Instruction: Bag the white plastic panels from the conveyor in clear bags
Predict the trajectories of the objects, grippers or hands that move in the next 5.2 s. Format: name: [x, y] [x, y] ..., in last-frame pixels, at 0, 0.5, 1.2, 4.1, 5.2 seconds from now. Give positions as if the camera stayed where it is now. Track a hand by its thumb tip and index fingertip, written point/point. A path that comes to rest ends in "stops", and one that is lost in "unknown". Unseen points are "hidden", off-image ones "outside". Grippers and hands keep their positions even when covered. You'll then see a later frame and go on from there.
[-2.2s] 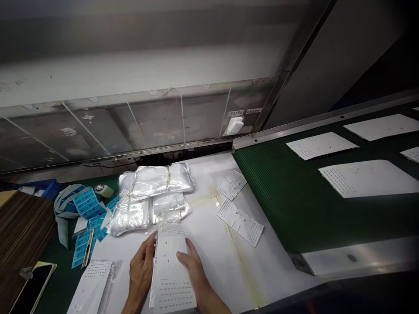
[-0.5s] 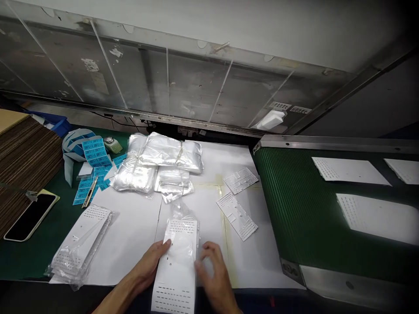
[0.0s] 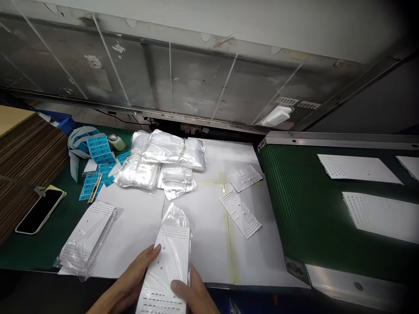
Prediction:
white slotted plastic panel: [168, 269] [152, 268] [139, 247] [128, 211] [128, 211]
clear plastic bag: [168, 255] [152, 275] [130, 268] [128, 213] [128, 213]
left hand: [162, 246]/[174, 248] [137, 259]/[139, 248] unknown
right hand: [179, 283]/[175, 256] [179, 260]/[164, 269] [145, 280]/[139, 280] unknown

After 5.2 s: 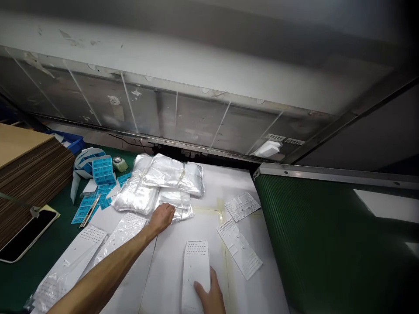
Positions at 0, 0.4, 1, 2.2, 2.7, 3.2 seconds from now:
white slotted plastic panel: [196, 276] [198, 265] [201, 253] stops
large tied bundle of clear bags: [174, 175] [174, 175] [174, 175] [182, 163] [190, 160] [201, 156]
small stack of clear bags: [175, 206] [178, 207] [177, 206] [176, 201] [176, 198] [176, 195]
left hand: [176, 211]/[177, 213] [173, 202]/[171, 200] [163, 194]/[161, 195] [170, 186]/[170, 189] unknown

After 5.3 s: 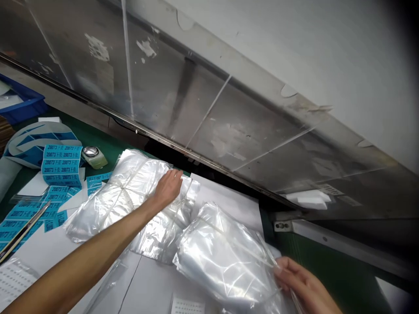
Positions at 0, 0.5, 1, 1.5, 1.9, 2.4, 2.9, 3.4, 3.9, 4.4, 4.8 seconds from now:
white slotted plastic panel: [188, 307] [188, 307] [188, 307] [188, 307] [188, 307] [188, 307] [188, 307] [188, 307] [188, 307] [188, 307] outside
clear plastic bag: hidden hidden hidden hidden hidden hidden hidden [172, 267] outside outside outside
large tied bundle of clear bags: hidden [226, 232] [181, 197] [177, 198] stops
small stack of clear bags: [168, 222] [163, 221] [159, 239] stops
left hand: [181, 186]/[184, 178] [158, 262]/[163, 238] [157, 264]/[163, 242] [150, 261]/[159, 253] [169, 272]/[165, 270] [172, 279]/[168, 273] [173, 276]/[169, 268] [176, 277]/[171, 266] outside outside outside

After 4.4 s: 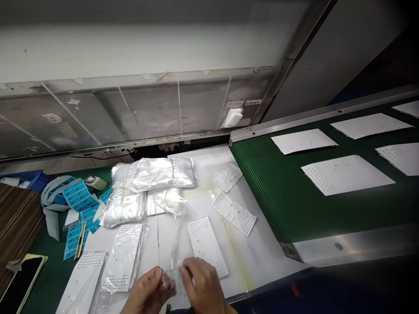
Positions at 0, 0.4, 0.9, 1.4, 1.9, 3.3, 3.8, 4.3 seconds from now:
white slotted plastic panel: [207, 249] [204, 248] [204, 253] [179, 285] [183, 280] [168, 290] [121, 255] [120, 255]
clear plastic bag: [170, 244] [162, 254] [156, 244] [175, 225] [183, 231] [156, 298] [120, 259] [118, 259]
white slotted plastic panel: [234, 213] [234, 213] [234, 213] [234, 213] [234, 213] [234, 213] [234, 213] [225, 221]
left hand: [163, 266]/[163, 280] [148, 255]/[147, 252] [140, 234]/[144, 233] [162, 226]/[166, 229] [169, 248]/[171, 234] unknown
right hand: [183, 270]/[182, 277] [210, 250]/[220, 238] [208, 251]/[209, 244] [189, 296]/[174, 276] [196, 275]/[196, 262] [163, 281]/[168, 256] [145, 255]/[143, 249] [228, 223]/[237, 214]

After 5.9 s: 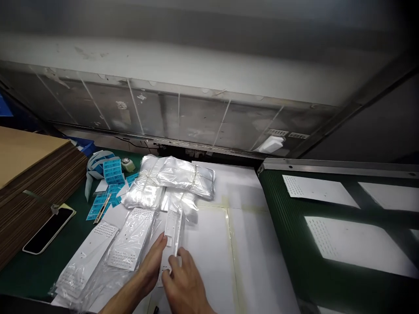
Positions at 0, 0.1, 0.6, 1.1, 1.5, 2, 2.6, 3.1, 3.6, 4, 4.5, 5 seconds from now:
white slotted plastic panel: [172, 244] [179, 248] [187, 263] [213, 262] [207, 265] [219, 266] [217, 264] [209, 223] [196, 229] [201, 228] [201, 226] [196, 235]
white slotted plastic panel: hidden hidden [170, 249] [191, 267] hidden hidden hidden hidden hidden hidden hidden hidden
clear plastic bag: hidden hidden hidden hidden hidden hidden [186, 201] [184, 199] [184, 199] [174, 204] [190, 241] [191, 269]
left hand: [166, 233]/[170, 231] [164, 235]/[174, 239] [173, 242]/[175, 241] [197, 230]/[205, 236] [198, 232]/[206, 236] [199, 222]/[197, 217] [192, 210]/[191, 212] [191, 206]/[189, 207] [180, 196]/[180, 197] [158, 201]/[158, 204] [187, 244]/[190, 248] [191, 249]/[190, 256]
right hand: [171, 267]/[165, 271] [160, 278]/[156, 279] [192, 266]/[193, 253] [223, 268]/[221, 255] [219, 259]/[214, 252] [228, 267]/[232, 259] [224, 267]/[224, 257] [215, 229]/[213, 221] [199, 230]/[201, 223] [205, 232]/[209, 220] [202, 249]/[197, 255] [196, 254]/[192, 260]

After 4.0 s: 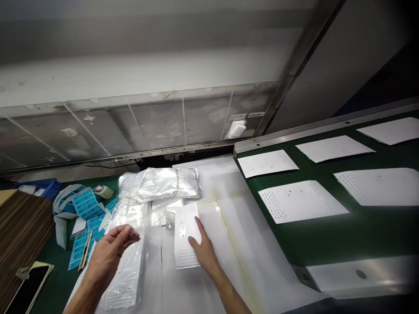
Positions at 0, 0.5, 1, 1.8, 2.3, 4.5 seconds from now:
white slotted plastic panel: [187, 235] [180, 237] [175, 248] [201, 235] [187, 305] hidden
clear plastic bag: [152, 222] [173, 257] [177, 287] [170, 265] [181, 246] hidden
left hand: [132, 227]/[134, 228] [170, 262]/[175, 264] [174, 266]/[176, 274] [164, 258]/[166, 254] [158, 256]/[164, 249] [135, 243]/[128, 233]
right hand: [193, 237]/[196, 222] [186, 261]/[183, 269] [180, 270]/[179, 276] [205, 246]/[203, 247] [198, 306]/[198, 304] [242, 229]/[240, 222]

